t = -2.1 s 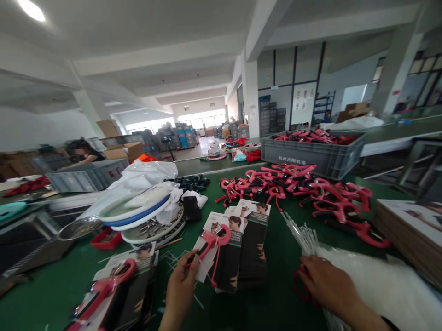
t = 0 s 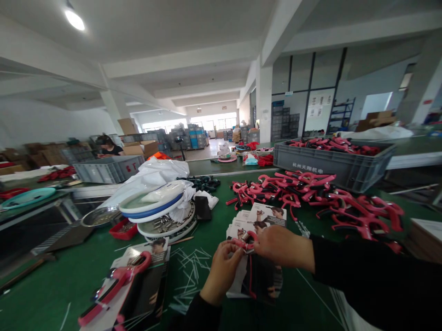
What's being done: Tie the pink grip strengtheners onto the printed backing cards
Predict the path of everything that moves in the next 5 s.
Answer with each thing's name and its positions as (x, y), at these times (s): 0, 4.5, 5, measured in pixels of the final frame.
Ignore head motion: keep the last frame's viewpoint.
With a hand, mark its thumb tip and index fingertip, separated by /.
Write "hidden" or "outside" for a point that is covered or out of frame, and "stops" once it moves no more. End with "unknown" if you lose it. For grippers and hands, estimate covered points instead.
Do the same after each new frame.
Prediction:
pink grip strengthener on card: (243, 257) hidden (123, 240)
printed backing card: hidden (254, 236) (253, 247)
white zip tie: hidden (332, 214) (269, 225)
left hand: (241, 246)/(242, 254) (239, 231)/(230, 235) (244, 241)/(247, 242)
right hand: (261, 248)/(261, 250) (328, 220)/(331, 227) (266, 223)/(267, 230)

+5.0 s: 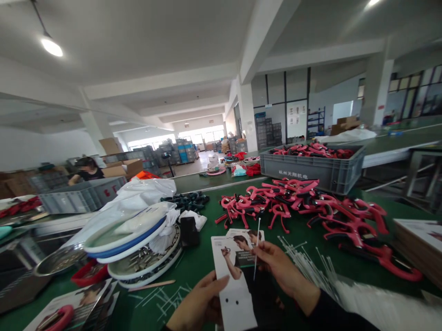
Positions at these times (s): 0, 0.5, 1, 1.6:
printed backing card: (242, 280) (235, 267) (234, 270) (234, 264)
white zip tie: (257, 248) (251, 237) (255, 238) (261, 270)
left hand: (230, 275)/(235, 273) (232, 258)/(233, 267) (228, 257)/(230, 261) (223, 254)/(227, 254)
right hand: (253, 247)/(256, 253) (247, 236)/(252, 244) (247, 243)/(248, 247) (251, 262)/(244, 261)

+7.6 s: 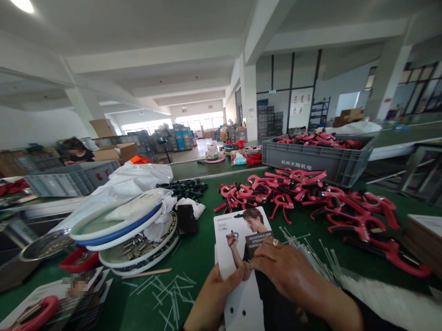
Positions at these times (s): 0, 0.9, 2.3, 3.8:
printed backing card: (250, 271) (235, 275) (234, 268) (242, 267)
left hand: (242, 269)/(243, 272) (223, 260)/(209, 243) (218, 294)/(212, 265) (229, 291)/(226, 281)
right hand: (262, 264)/(251, 267) (306, 236)/(297, 241) (270, 293)/(275, 308) (251, 317)/(243, 289)

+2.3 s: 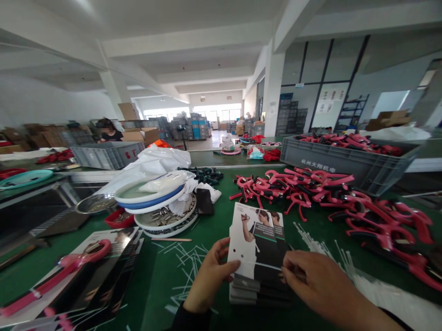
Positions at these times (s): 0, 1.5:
printed backing card: (254, 246) (264, 245)
left hand: (241, 263)/(233, 241) (253, 260)/(248, 254)
right hand: (289, 270)/(293, 283) (270, 284)/(264, 262)

